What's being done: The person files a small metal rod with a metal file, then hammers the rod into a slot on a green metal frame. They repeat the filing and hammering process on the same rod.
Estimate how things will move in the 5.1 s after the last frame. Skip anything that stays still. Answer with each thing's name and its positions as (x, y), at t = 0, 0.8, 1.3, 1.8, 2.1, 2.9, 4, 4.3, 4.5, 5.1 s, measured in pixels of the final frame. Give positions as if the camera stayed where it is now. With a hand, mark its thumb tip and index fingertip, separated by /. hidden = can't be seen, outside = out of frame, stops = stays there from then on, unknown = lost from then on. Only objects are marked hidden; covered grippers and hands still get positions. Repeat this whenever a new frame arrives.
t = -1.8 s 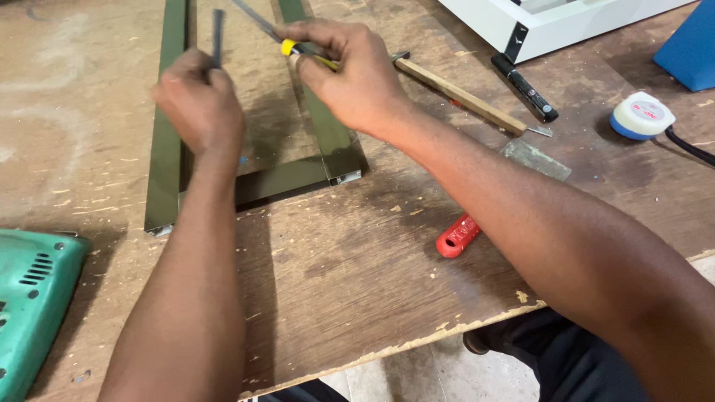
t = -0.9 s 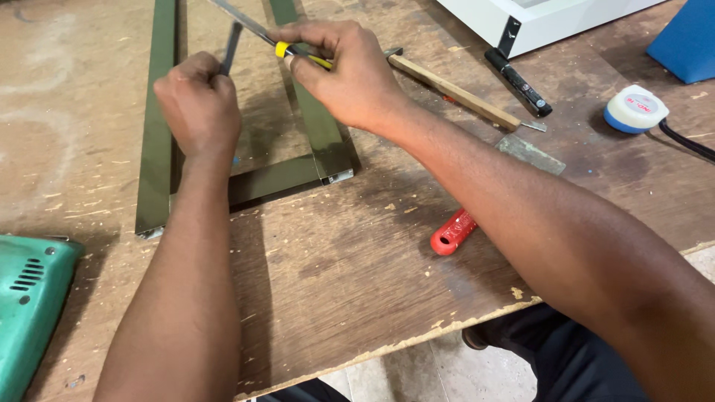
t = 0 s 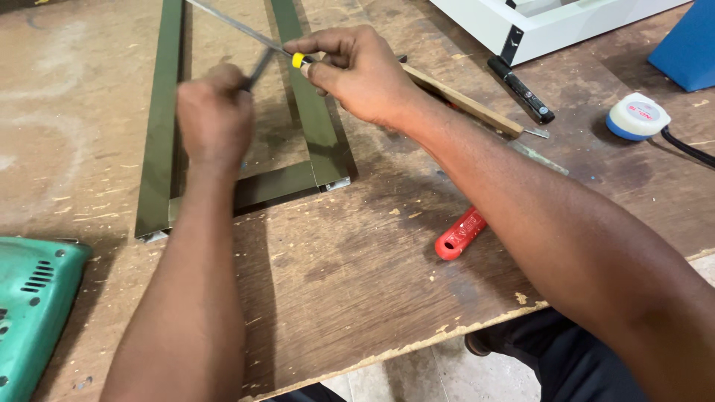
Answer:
small dark metal rod: (250, 82) (253, 81) (258, 83) (229, 77) (240, 80) (215, 77) (228, 68) (226, 69) (239, 72) (260, 80)
metal file with yellow and black handle: (295, 59) (298, 57) (299, 57) (293, 59) (290, 62) (281, 68) (281, 69) (274, 74) (282, 56) (314, 53)
left hand: (236, 88)/(247, 81) (237, 89)/(243, 85) (241, 92)/(248, 88) (218, 85)/(226, 73) (225, 89)/(231, 77) (203, 88)/(208, 81) (224, 77)/(225, 63) (217, 73)/(221, 61) (226, 81)/(231, 72) (261, 92)/(254, 83)
right hand: (309, 69)/(288, 48) (316, 73)/(296, 50) (314, 72)/(295, 48) (306, 73)/(277, 40) (315, 88)/(289, 61) (314, 89)/(280, 68) (315, 95)/(289, 82) (311, 96)/(275, 78) (314, 89)/(277, 56) (329, 70)/(308, 37)

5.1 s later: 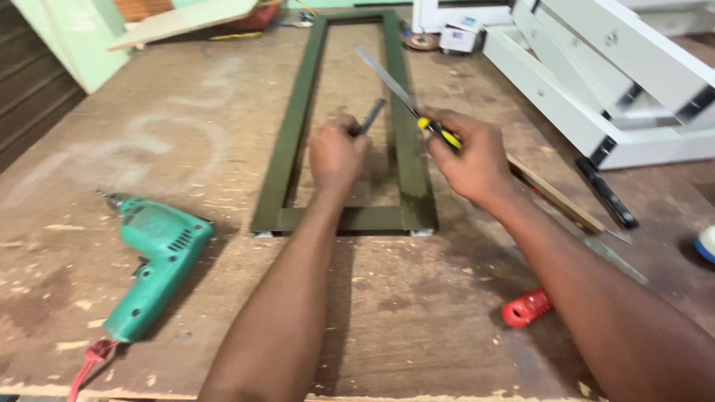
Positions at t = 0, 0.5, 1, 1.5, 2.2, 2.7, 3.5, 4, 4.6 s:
small dark metal rod: (363, 128) (367, 126) (360, 126) (378, 131) (384, 132) (357, 134) (355, 125) (373, 146) (368, 153)
metal file with yellow and black handle: (421, 119) (430, 116) (411, 122) (420, 114) (427, 108) (410, 128) (407, 122) (443, 102) (474, 140)
left hand: (361, 138)/(357, 129) (365, 131)/(361, 125) (355, 132)/(369, 136) (372, 133)/(383, 143) (375, 136)/(385, 146) (350, 132)/(353, 131) (350, 119)/(355, 120) (384, 134)/(387, 130) (382, 146)/(385, 134)
right hand: (429, 135)/(420, 107) (439, 134)/(431, 106) (431, 144)/(415, 125) (435, 132)/(425, 123) (445, 130)/(435, 112) (426, 147)/(414, 128) (423, 146)/(408, 119) (458, 124)/(448, 106) (477, 147)/(482, 128)

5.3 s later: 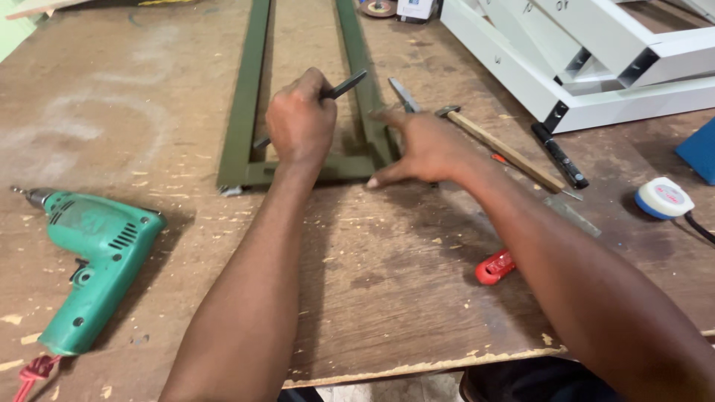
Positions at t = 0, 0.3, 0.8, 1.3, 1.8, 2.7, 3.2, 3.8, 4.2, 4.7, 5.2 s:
small dark metal rod: (320, 102) (329, 115) (334, 129) (339, 132) (346, 140) (349, 125) (345, 117) stops
green rectangular metal frame: (356, 54) (371, 51) stops
small white cardboard box: (416, 8) (416, 8) (416, 8) (416, 8) (412, 8) (436, 60) (435, 71) stops
left hand: (323, 93)/(324, 90) (338, 107)/(339, 103) (344, 123)/(341, 117) (358, 132)/(352, 124) (370, 139)/(367, 130) (369, 125)/(371, 111) (360, 112)/(361, 106) (363, 110)/(367, 104) (359, 108)/(366, 104) (356, 110)/(363, 105) (355, 109)/(360, 106)
right hand: (374, 187)/(374, 112) (395, 150)/(409, 103) (400, 124)/(418, 109) (436, 64)/(444, 48) (405, 27)/outside (447, 35)/(460, 35) (431, 67)/(450, 55) (450, 66)/(455, 54) (448, 71)/(442, 68) (449, 67)/(452, 60) (453, 59)/(457, 52)

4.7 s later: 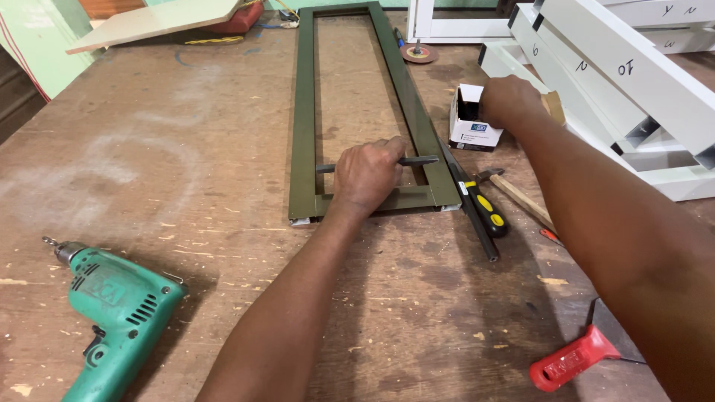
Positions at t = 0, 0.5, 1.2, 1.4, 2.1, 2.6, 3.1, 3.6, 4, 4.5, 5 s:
small dark metal rod: (378, 164) (376, 163) (381, 175) (378, 228) (388, 251) (389, 253) (387, 253) (384, 249) (367, 231) (371, 235) (366, 238)
small black screw: hidden hidden (455, 202) (457, 201) (445, 230) (436, 235) (439, 236) (436, 234) (431, 228) (423, 220) (416, 213)
small hammer with wooden handle: (525, 204) (525, 204) (525, 204) (525, 204) (525, 204) (525, 204) (525, 204) (545, 204) (523, 139) (504, 169) (501, 181)
left hand: (389, 157)/(396, 152) (388, 156)/(393, 154) (397, 179)/(401, 167) (395, 228)/(399, 222) (403, 244)/(419, 234) (412, 237)/(425, 232) (411, 255)/(438, 245) (409, 251)/(438, 243) (392, 225)/(417, 216) (404, 229)/(427, 217) (398, 235)/(422, 222)
right hand: (488, 114)/(491, 107) (492, 108)/(497, 100) (465, 224)/(455, 204) (472, 212)/(460, 197) (458, 234)/(447, 227) (451, 236)/(442, 226) (450, 238)/(444, 229) (537, 205)/(550, 198) (544, 171)/(542, 146) (528, 201)/(518, 170) (529, 213)/(516, 177)

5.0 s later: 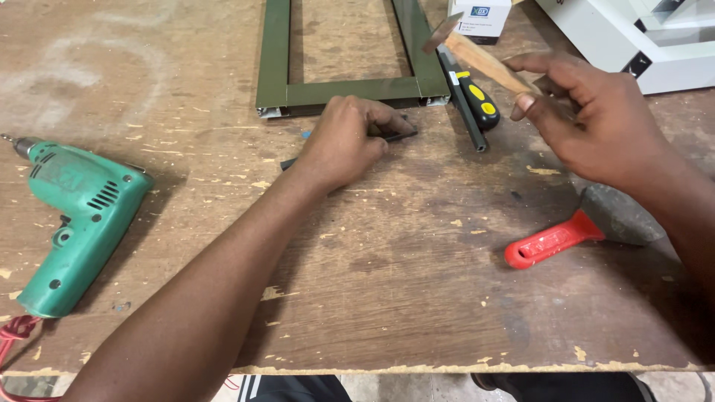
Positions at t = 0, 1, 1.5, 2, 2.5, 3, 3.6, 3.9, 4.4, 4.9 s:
small hammer with wooden handle: (496, 70) (481, 106) (489, 89) (487, 85) (474, 97) (475, 96) (470, 112) (471, 107) (476, 94) (481, 85)
left hand: (384, 143)/(410, 128) (387, 150)/(409, 133) (383, 145)/(404, 134) (358, 138)/(367, 125) (356, 130)/(365, 128) (358, 131)/(366, 128) (356, 131)/(366, 128) (354, 133)/(361, 130) stops
right hand: (525, 106)/(514, 66) (518, 135)/(496, 114) (520, 120)/(497, 86) (529, 123)/(504, 75) (526, 128)/(496, 96) (526, 128)/(499, 106) (526, 136)/(500, 118) (527, 137)/(499, 106) (520, 133)/(492, 113) (522, 131)/(498, 114)

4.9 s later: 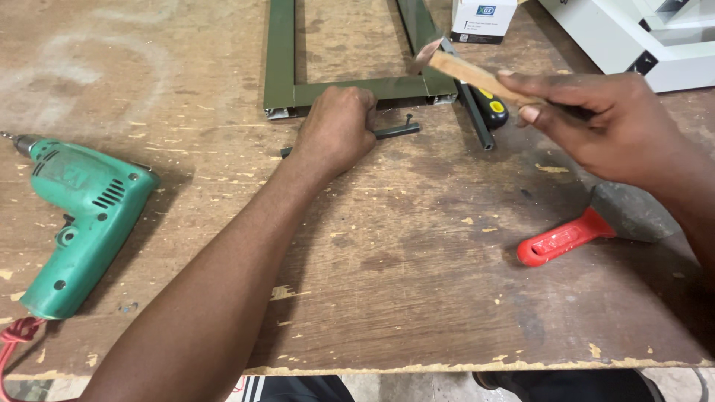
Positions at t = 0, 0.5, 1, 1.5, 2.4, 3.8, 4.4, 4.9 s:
small hammer with wooden handle: (489, 83) (485, 92) (478, 115) (475, 113) (477, 106) (492, 83) (482, 85) (479, 91)
left hand: (357, 132)/(363, 133) (355, 132)/(364, 132) (359, 133)/(365, 131) (358, 133)/(364, 133) (357, 131)/(364, 131) (361, 134)/(379, 120) (362, 129)/(367, 124) (357, 134)/(367, 130)
right hand: (528, 130)/(504, 112) (528, 129)/(507, 103) (530, 131)/(509, 114) (524, 136)/(504, 109) (525, 132)/(504, 103) (533, 123)/(514, 81) (534, 122)/(512, 85) (530, 125)/(510, 90)

